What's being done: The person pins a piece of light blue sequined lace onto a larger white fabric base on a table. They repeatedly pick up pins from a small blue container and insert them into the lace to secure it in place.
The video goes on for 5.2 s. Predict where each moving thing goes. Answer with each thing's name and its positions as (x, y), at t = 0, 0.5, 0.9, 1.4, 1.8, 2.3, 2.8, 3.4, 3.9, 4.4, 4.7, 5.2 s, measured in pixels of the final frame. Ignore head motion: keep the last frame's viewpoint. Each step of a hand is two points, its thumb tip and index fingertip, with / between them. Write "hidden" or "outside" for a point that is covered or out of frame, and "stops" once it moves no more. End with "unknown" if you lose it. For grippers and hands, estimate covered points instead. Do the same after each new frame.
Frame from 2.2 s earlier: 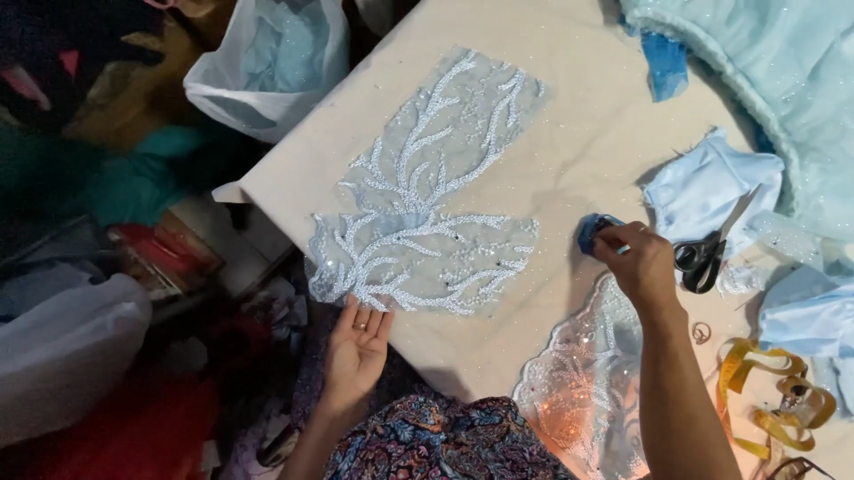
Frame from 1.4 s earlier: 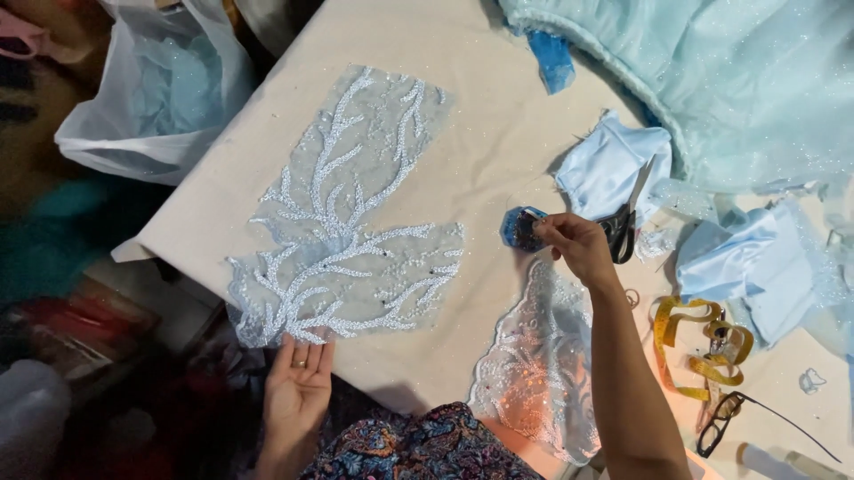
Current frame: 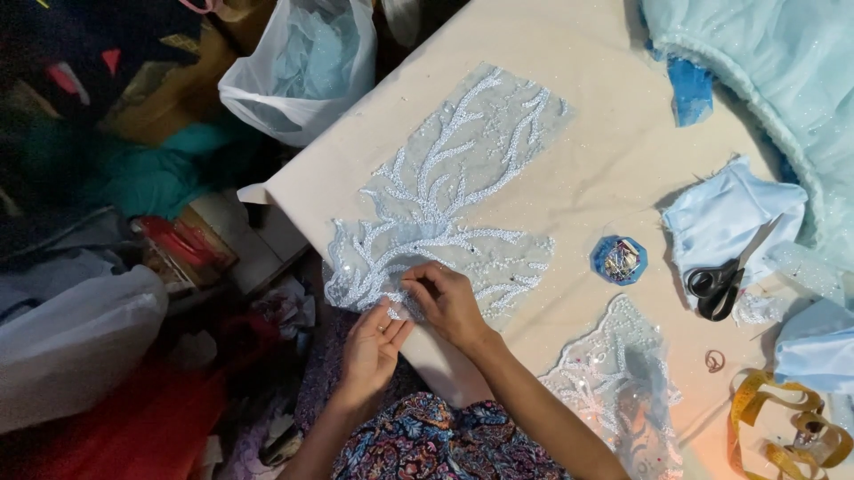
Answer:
light blue sequined lace panel, tapered: (438, 260) (438, 256) (432, 259) (428, 258) (423, 261) (425, 270) (425, 275) (419, 282) stops
light blue sequined lace panel, rectangular: (471, 144) (471, 144) (471, 144) (471, 144) (471, 144) (471, 144) (471, 144) (465, 145) (480, 124) (514, 161) (517, 156) (525, 168)
left hand: (384, 304)/(391, 297) (387, 306)/(392, 298) (386, 308)/(386, 310) (384, 311)/(385, 316) (382, 318)/(381, 321) (357, 264)/(354, 256) (363, 231)/(359, 230) (415, 172)/(392, 140) (414, 143)/(394, 135) (494, 82)/(495, 65) (467, 94)/(462, 82) (467, 103)/(459, 89)
right hand: (404, 286)/(402, 278) (398, 284)/(394, 278) (397, 277)/(397, 275) (395, 281)/(392, 277) (439, 271)/(439, 252) (536, 258)/(546, 247) (539, 315)/(544, 313) (513, 108)/(542, 70) (552, 109)/(570, 107) (556, 231)/(569, 243) (561, 251)/(583, 243) (567, 270)/(584, 261)

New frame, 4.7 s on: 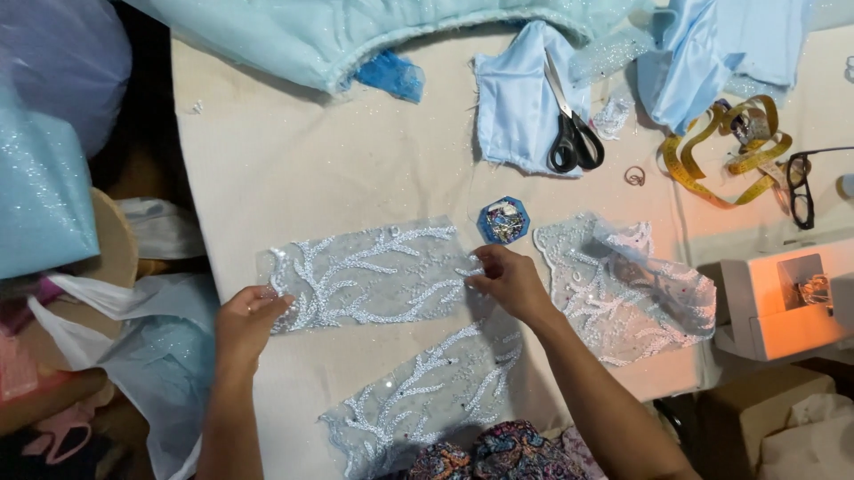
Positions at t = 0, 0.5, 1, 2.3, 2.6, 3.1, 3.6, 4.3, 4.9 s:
left hand: (289, 300)/(276, 291) (296, 307)/(281, 299) (298, 311)/(286, 305) (461, 310)/(463, 311) (460, 304)/(462, 305) (455, 306)/(459, 304) (451, 309)/(455, 311) (457, 313)/(460, 315) (452, 303)/(452, 299)
right hand: (469, 286)/(474, 257) (488, 290)/(489, 269) (498, 301)/(496, 280) (507, 304)/(505, 293) (512, 279)/(505, 298) (492, 243)/(472, 284) (448, 252)/(452, 246) (450, 240)/(452, 236) (471, 257)/(472, 239)

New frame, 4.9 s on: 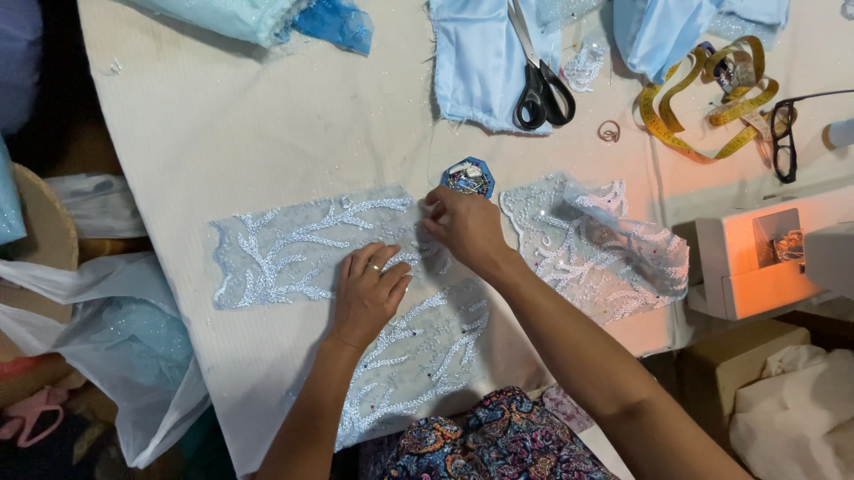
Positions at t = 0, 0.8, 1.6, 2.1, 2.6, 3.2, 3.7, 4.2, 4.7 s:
sewing pin: hidden hidden (485, 195) (472, 237) (435, 249) (411, 265) (410, 267) (410, 260) (410, 273)
left hand: (407, 273)/(406, 268) (428, 283)/(417, 245) (300, 311)/(305, 305) (337, 290)/(344, 287) (399, 276)/(406, 274) (414, 279)/(418, 274) (418, 282)/(415, 281) (425, 280)/(417, 286) (424, 283)/(420, 287)
right hand: (428, 223)/(428, 204) (475, 190)/(472, 186) (501, 201)/(488, 199) (486, 247)/(477, 242) (440, 253)/(438, 237) (415, 265)/(412, 259) (412, 266)/(410, 264) (412, 256)/(413, 255) (412, 273)/(412, 270)

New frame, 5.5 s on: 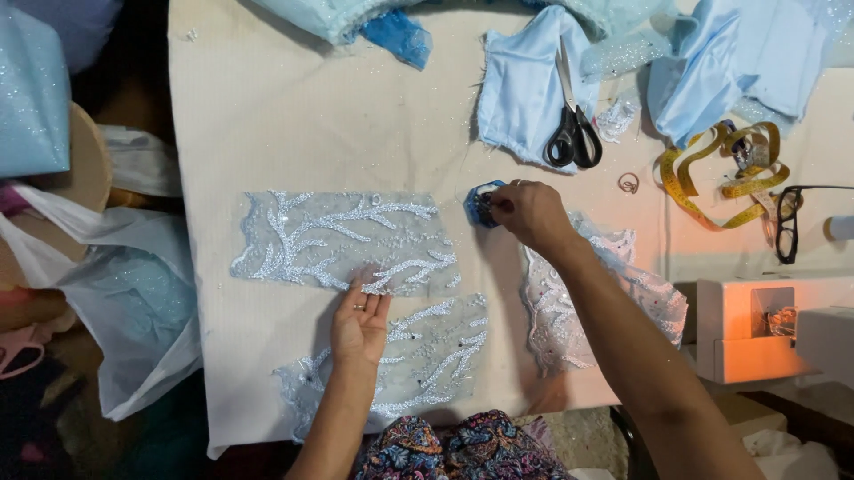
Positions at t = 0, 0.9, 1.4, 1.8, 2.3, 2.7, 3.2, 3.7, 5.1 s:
sewing pin: hidden (507, 196) (370, 268) (366, 270) (362, 267) (363, 265) (364, 261) hidden hidden
left hand: (356, 273)/(359, 273) (361, 285)/(359, 296) (362, 277)/(361, 292) (364, 276)/(361, 293) (367, 282)/(363, 295) (370, 285)/(363, 296) (359, 287)/(353, 294) (314, 263)/(310, 267) (314, 272)/(309, 272)
right hand: (496, 210)/(495, 202) (510, 198)/(516, 181) (371, 268)/(380, 255) (369, 267)/(377, 254) (363, 269)/(367, 254) (361, 266)/(372, 246) (361, 263)/(368, 249) (493, 217)/(492, 198) (405, 249)/(402, 234)

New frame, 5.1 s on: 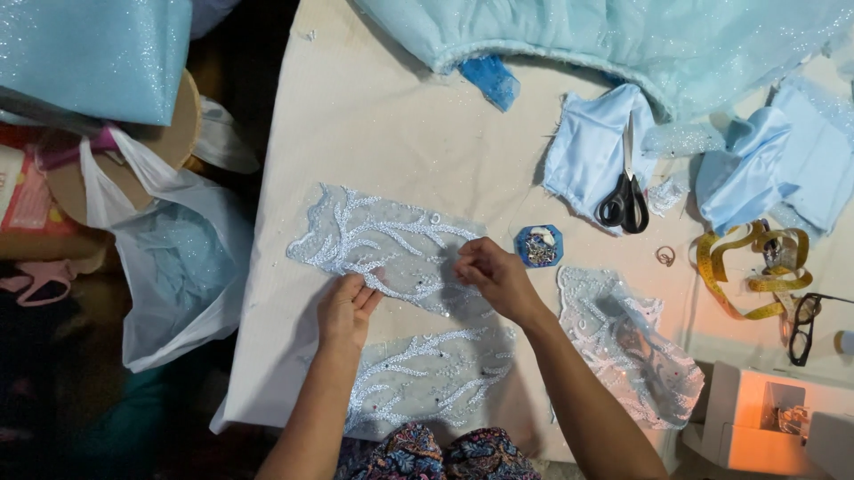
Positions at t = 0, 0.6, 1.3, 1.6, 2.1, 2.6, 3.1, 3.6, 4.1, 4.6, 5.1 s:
sewing pin: (459, 267) (489, 259) (498, 270) (430, 271) (379, 257) (374, 264) (377, 255) (379, 256) hidden hidden hidden
left hand: (363, 273)/(358, 272) (362, 272)/(360, 272) (364, 271)/(362, 272) (361, 278)/(356, 277) (363, 277)/(358, 276) (363, 278)/(353, 279) (371, 286)/(361, 283) (370, 285)/(357, 286) (346, 277)/(341, 288) (338, 270)/(330, 271) (321, 264)/(330, 274)
right hand: (461, 270)/(461, 255) (500, 271)/(494, 261) (504, 278)/(511, 275) (432, 277)/(429, 269) (389, 261)/(387, 262) (381, 266)/(378, 263) (378, 264)/(375, 251) (382, 261)/(376, 249) (507, 247)/(504, 234) (534, 255)/(540, 249) (553, 232)/(556, 229)

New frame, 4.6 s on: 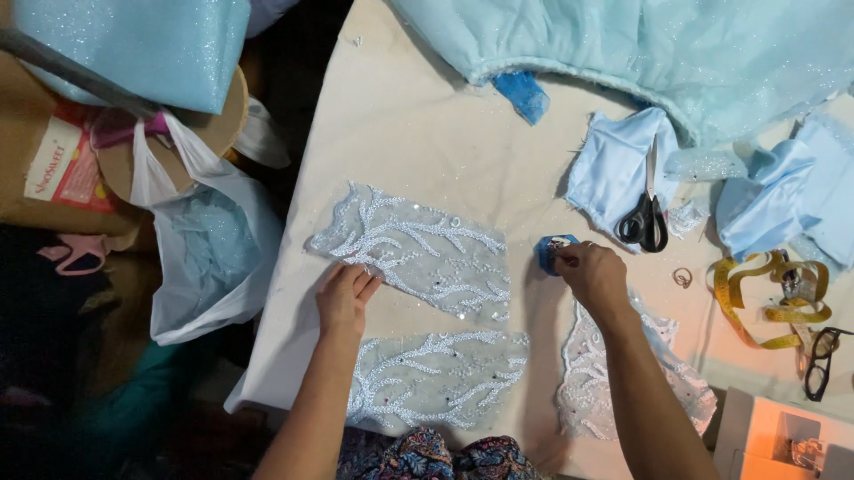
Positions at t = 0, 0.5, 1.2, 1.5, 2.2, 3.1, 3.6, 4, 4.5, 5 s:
sewing pin: hidden (572, 236) (426, 210) (384, 235) (367, 249) (368, 245) (364, 252) hidden hidden hidden
left hand: (363, 263)/(354, 263) (349, 254)/(355, 265) (341, 258)/(346, 262) (324, 260)/(338, 264) (356, 255)/(349, 258) (360, 258)/(351, 258) (358, 262)/(351, 262) (301, 247)/(314, 251) (312, 248)/(313, 252) (311, 252)/(304, 251)
right hand: (553, 264)/(558, 258) (575, 240)/(578, 238) (428, 220)/(426, 205) (390, 239)/(385, 229) (369, 248)/(372, 240) (367, 243)/(372, 240) (363, 252)/(365, 248) (417, 219)/(415, 208) (409, 218)/(407, 212) (385, 186)/(379, 181)

